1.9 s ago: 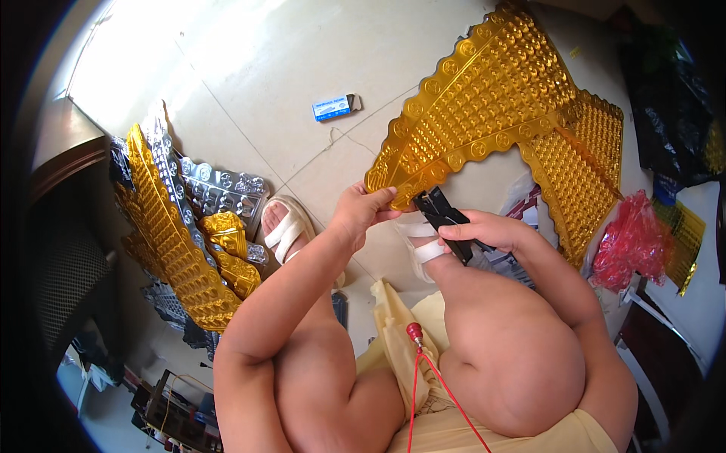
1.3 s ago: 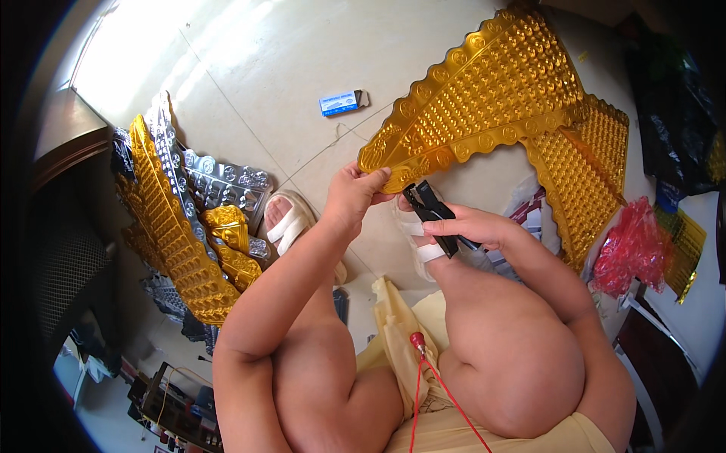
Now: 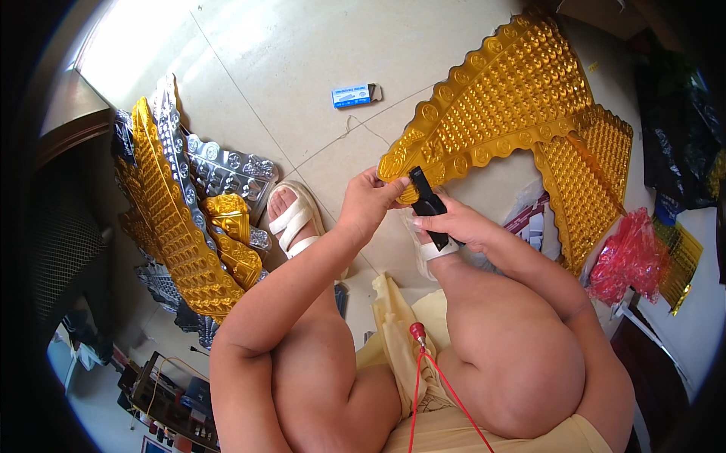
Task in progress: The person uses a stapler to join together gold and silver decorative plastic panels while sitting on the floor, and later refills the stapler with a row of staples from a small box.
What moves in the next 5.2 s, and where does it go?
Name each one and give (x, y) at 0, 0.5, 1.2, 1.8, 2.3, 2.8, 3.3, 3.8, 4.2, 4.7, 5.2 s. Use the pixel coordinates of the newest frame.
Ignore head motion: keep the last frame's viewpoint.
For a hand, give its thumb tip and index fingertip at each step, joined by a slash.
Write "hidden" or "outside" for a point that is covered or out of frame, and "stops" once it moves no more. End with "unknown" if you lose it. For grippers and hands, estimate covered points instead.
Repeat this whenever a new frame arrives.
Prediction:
black stapler: (428, 203) (428, 203) (429, 197) (427, 191) (424, 195) (435, 190) (447, 190) (464, 183) (469, 180) (505, 194) (505, 194)
right hand: (417, 221)/(418, 212) (416, 220)/(420, 214) (416, 215)/(417, 206) (413, 210)/(417, 202) (413, 206)/(416, 204) (435, 210)/(439, 193) (442, 213)/(445, 193) (470, 199)/(477, 172) (464, 189)/(469, 168) (436, 190)/(428, 171) (437, 188)/(428, 169)

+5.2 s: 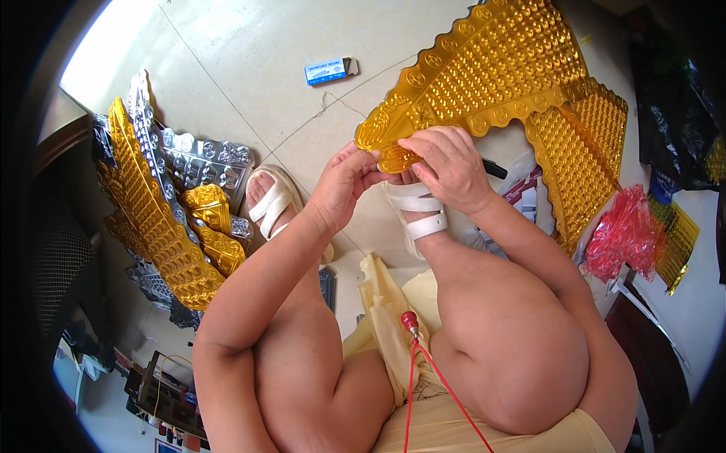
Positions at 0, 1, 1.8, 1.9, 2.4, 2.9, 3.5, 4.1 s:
gold embossed panel with silver backing: (488, 71) (498, 65) (501, 67) (502, 66) (505, 64) (504, 65) (500, 61) (499, 58)
left hand: (374, 150)/(385, 143) (384, 126)/(384, 126) (380, 120)/(383, 120) (381, 120)/(383, 120) (391, 126)/(393, 124) (380, 116)/(381, 115) (394, 124)/(391, 117) (402, 118)/(399, 122)
right hand: (421, 163)/(410, 144) (406, 128)/(410, 118) (403, 129)/(410, 120) (404, 128)/(412, 120) (405, 122)/(417, 117) (405, 117)/(418, 113) (409, 120)/(418, 112) (416, 113)/(425, 109)

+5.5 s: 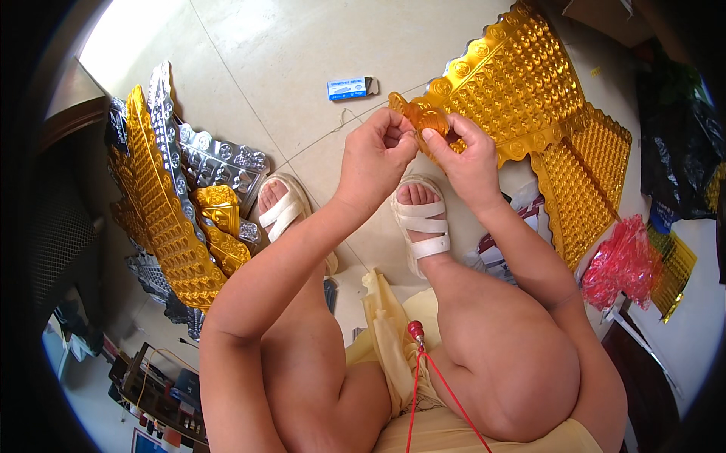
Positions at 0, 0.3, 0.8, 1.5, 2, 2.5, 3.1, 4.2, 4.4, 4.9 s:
gold embossed panel with silver backing: (510, 88) (510, 88) (505, 90) (501, 100) (498, 105) (487, 103) stops
black stapler: (506, 198) (506, 198) (506, 198) (506, 198) (506, 198) (506, 198) (510, 233) outside outside outside
left hand: (411, 131)/(409, 131) (409, 126)/(408, 133) (405, 150)/(414, 147) (404, 159)/(410, 166) (412, 172)/(415, 174) (334, 157)/(340, 148) (293, 205)/(309, 177) outside outside/(395, 452) (395, 395)/(405, 385)
right hand: (429, 135)/(437, 132) (430, 139)/(434, 129) (434, 166)/(429, 152) (427, 182)/(421, 165) (426, 182)/(424, 168) (472, 193)/(483, 166) (491, 220)/(490, 200) (406, 443)/(417, 441) (410, 431)/(419, 421) (428, 400)/(433, 379)

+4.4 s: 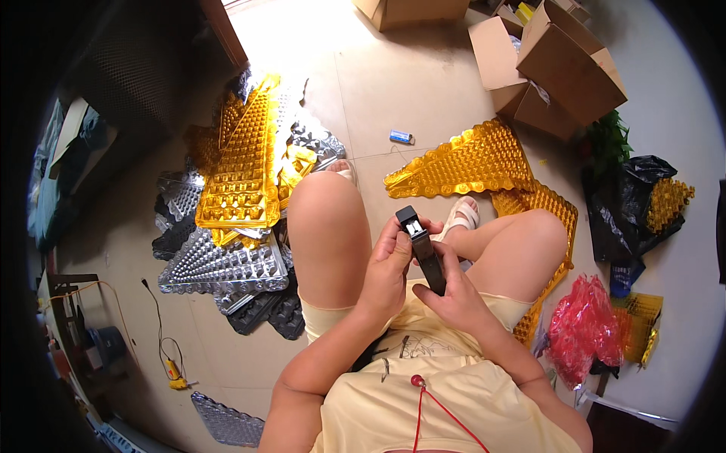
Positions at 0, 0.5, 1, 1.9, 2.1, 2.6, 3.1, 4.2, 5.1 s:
black stapler: (422, 249) (425, 240) (423, 245) (430, 225) (430, 231) (462, 230) (422, 209) (422, 237) (427, 232)
left hand: (409, 232)/(421, 222) (414, 221)/(419, 225) (413, 223)/(416, 227) (447, 252)/(428, 218) (442, 260)/(426, 233) (453, 274)/(451, 234) (408, 213)/(421, 209) (409, 231)/(426, 234) (433, 228)/(433, 223)
right hand: (415, 288)/(430, 246) (432, 258)/(434, 248) (437, 250)/(435, 248) (439, 244)/(444, 234) (443, 246)/(447, 234) (475, 193)/(485, 183) (427, 214)/(435, 202) (419, 244)/(435, 235) (456, 238)/(460, 230)

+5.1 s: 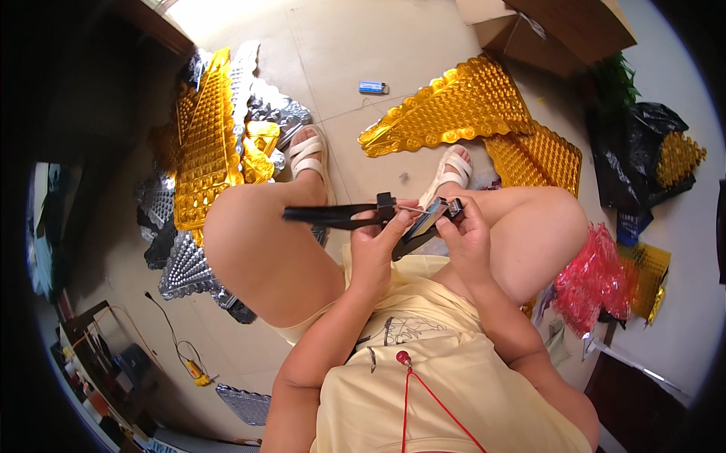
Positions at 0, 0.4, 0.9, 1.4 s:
black stapler: (397, 221) (409, 247) (393, 235) (392, 237)
left hand: (406, 212)/(408, 202) (433, 235)/(420, 223) (415, 223)/(399, 225) (407, 222)/(398, 222)
right hand: (439, 216)/(442, 205) (435, 200)/(422, 193) (423, 203)/(414, 201) (412, 204)/(404, 202)

